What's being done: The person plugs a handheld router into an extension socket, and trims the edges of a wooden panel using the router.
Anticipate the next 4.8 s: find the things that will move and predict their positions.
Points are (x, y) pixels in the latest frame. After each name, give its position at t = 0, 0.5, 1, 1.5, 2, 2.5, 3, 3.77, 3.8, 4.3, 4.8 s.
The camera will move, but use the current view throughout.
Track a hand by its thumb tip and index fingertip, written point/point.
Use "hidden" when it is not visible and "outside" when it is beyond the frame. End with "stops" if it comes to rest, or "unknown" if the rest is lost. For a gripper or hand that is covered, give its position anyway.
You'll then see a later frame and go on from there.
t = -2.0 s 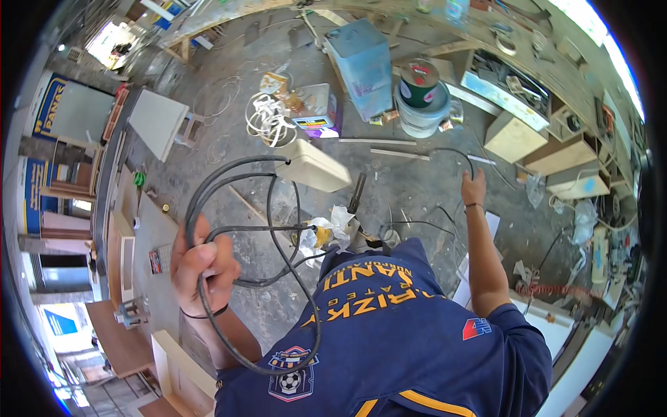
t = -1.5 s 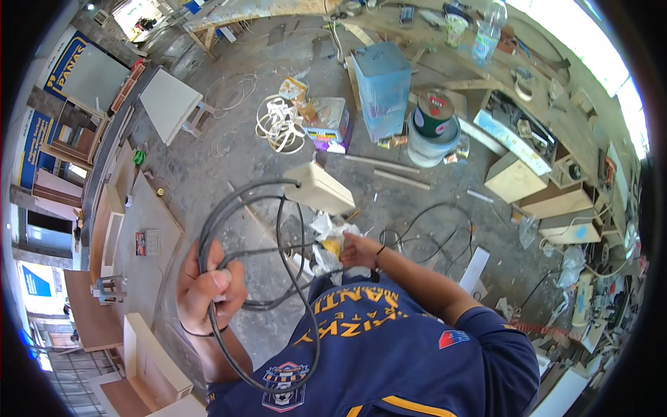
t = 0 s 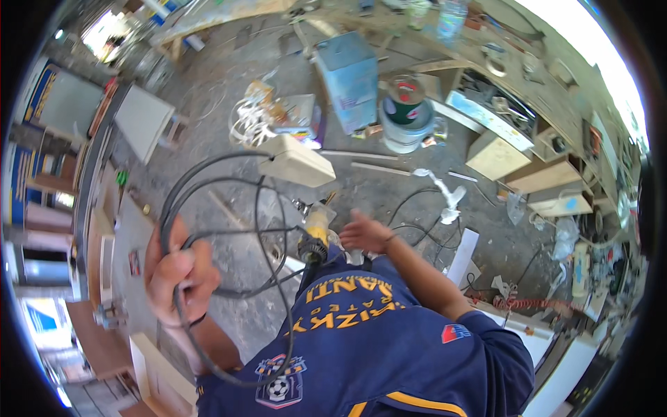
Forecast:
yellow and black handheld router: (316, 228) (364, 200) (510, 166) (489, 134) (397, 81) (272, 64) (190, 88) (120, 166) (120, 166) (100, 132) (101, 114)
cream extension socket with black cable: (297, 163) (308, 136) (226, 151) (166, 261) (155, 267) (98, 311) (129, 218) (124, 184) (123, 182) (143, 197) (127, 228)
crumpled white rag: (446, 195) (425, 221) stops
left hand: (182, 260)/(171, 247) (186, 177)/(187, 169) (201, 179)/(200, 184) (103, 289)/(108, 281) (107, 330)/(108, 320) (88, 330)/(89, 326) (112, 248)/(116, 247) (125, 194)/(131, 190) (125, 195)/(131, 191) (138, 221)/(140, 219) (139, 200)/(140, 197)
right hand: (354, 210)/(342, 230) (361, 192)/(352, 200) (511, 168)/(498, 162) (493, 136)/(479, 129) (398, 80)/(389, 78) (275, 60)/(267, 68) (187, 84)/(186, 90) (118, 159)/(122, 174) (117, 159)/(122, 174) (99, 128)/(101, 135) (98, 111)/(103, 111)

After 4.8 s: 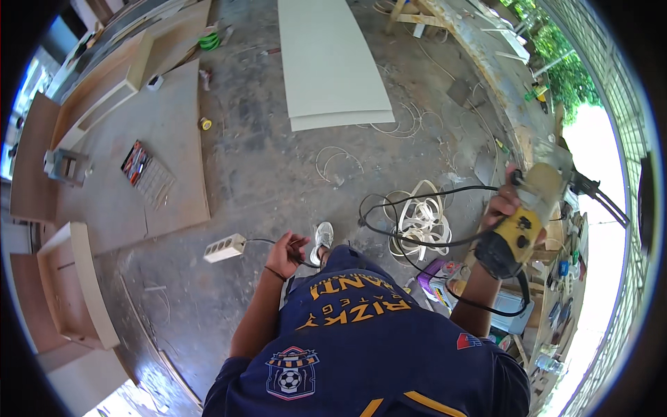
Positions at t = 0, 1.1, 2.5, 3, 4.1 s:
yellow and black handheld router: (525, 217) (473, 194) (470, 218) (378, 205) (352, 80)
cream extension socket with black cable: (225, 248) (291, 176) (334, 184) (308, 74) (229, 139)
left hand: (285, 229)/(294, 235) (349, 196)/(346, 204) (328, 185)/(337, 180) (310, 157)/(305, 126) (227, 159)/(229, 158)
right hand: (543, 239)/(509, 163) (503, 278)/(468, 160) (474, 273)/(490, 195) (374, 247)/(389, 219) (341, 94)/(367, 98)

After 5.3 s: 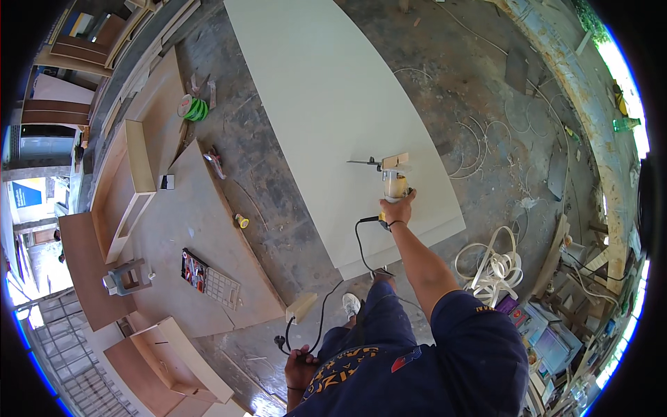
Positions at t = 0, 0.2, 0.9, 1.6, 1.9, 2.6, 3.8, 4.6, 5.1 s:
cream extension socket with black cable: (300, 308) (300, 299) (360, 266) (276, 272) (319, 280) (351, 295) (320, 299) (339, 319) (349, 329)
left hand: (291, 351)/(297, 354) (293, 351)/(301, 354) (344, 364)/(352, 358) (263, 337)/(276, 317) (299, 362)/(301, 338) (309, 378)/(318, 362) (316, 331)/(310, 316) (337, 325)/(319, 319) (332, 274)/(320, 273)
right hand: (382, 201)/(416, 190) (381, 199)/(415, 189) (321, 349)/(332, 334) (351, 395)/(352, 390) (357, 407)/(356, 398) (324, 396)/(328, 390) (365, 365)/(373, 354) (471, 315)/(469, 314) (469, 262)/(469, 263)

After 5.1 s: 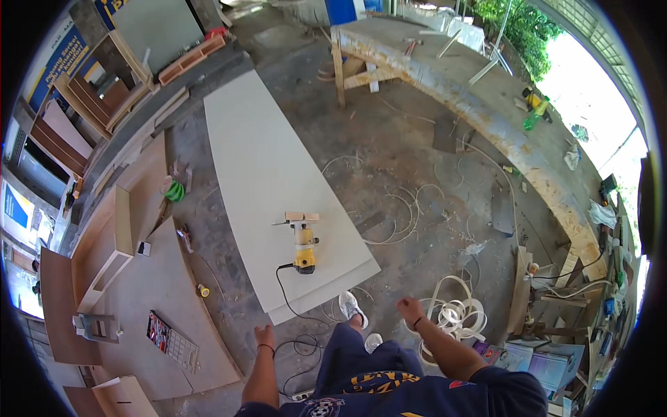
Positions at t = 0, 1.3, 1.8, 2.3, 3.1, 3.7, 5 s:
yellow and black handheld router: (303, 247) (303, 247) (303, 247) (303, 247) (308, 243) (383, 256) (439, 243)
long white wooden panel: (277, 193) (285, 189) (286, 188) (288, 194) (319, 225) stops
left hand: (269, 324)/(260, 326) (254, 294)/(245, 307) (262, 300)/(253, 313) (258, 292)/(249, 306) (317, 248)/(297, 242) (358, 257)/(387, 255) (464, 245)/(433, 225)
right hand: (397, 302)/(399, 304) (357, 249)/(365, 246) (365, 257)/(374, 255) (364, 248)/(371, 247) (368, 285)/(367, 276) (395, 283)/(399, 263) (436, 255)/(426, 249)

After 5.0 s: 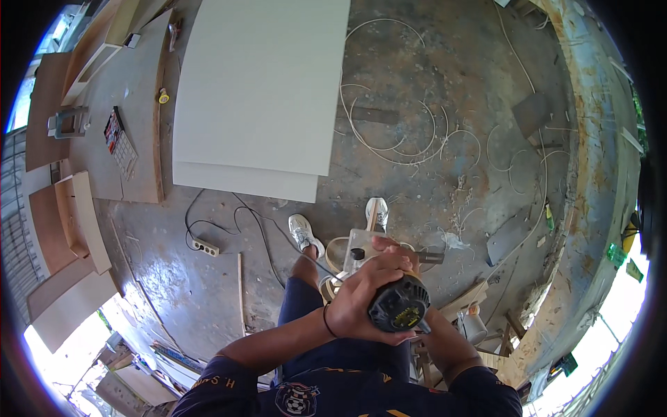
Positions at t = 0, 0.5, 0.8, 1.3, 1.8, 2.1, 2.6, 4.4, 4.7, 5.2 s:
yellow and black handheld router: (390, 290) (444, 260) (419, 243) (391, 235) (393, 210) (389, 193) (388, 161) (333, 116) (334, 134) (322, 173)
left hand: (409, 333)/(406, 270) (442, 281)/(463, 239) (420, 253)/(437, 218) (387, 246)/(406, 210) (415, 229)/(416, 192) (373, 213)/(361, 176) (355, 255)/(357, 249) (247, 257)/(250, 260) (245, 256)/(248, 259) (241, 259)/(243, 260)
right hand: (386, 269)/(385, 245) (426, 238)/(417, 220) (405, 232)/(402, 212) (391, 218)/(384, 203) (382, 219)/(392, 181) (375, 210)/(394, 161) (371, 178)/(392, 126) (329, 140)/(336, 125) (333, 155)/(338, 131) (332, 179)/(334, 155)

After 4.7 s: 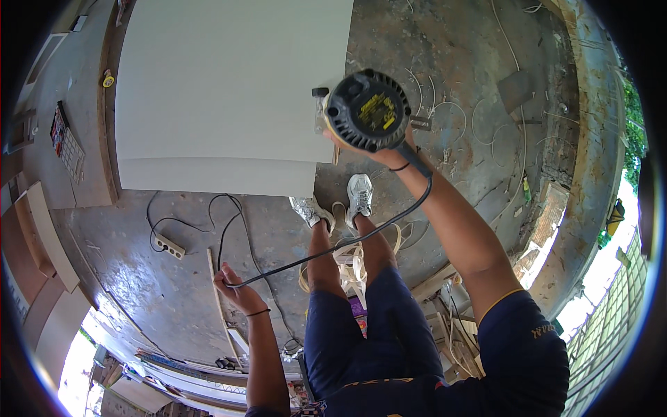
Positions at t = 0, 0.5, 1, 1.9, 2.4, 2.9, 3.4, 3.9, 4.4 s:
yellow and black handheld router: (365, 112) (343, 180) (379, 161) (383, 78) (376, 76) (368, 92) (367, 120) (364, 144) (357, 165)
left hand: (223, 269)/(226, 270) (217, 272)/(219, 271) (87, 239)/(66, 239) (209, 88)/(171, 91) (259, 123)/(206, 77) unknown
right hand: (332, 135)/(341, 103) (336, 168)/(340, 136) (358, 158)/(367, 126) (340, 106)/(346, 79) (336, 109)/(337, 79) (326, 123)/(331, 83) (330, 143)/(336, 103) (330, 160)/(339, 120) (334, 160)/(341, 131)

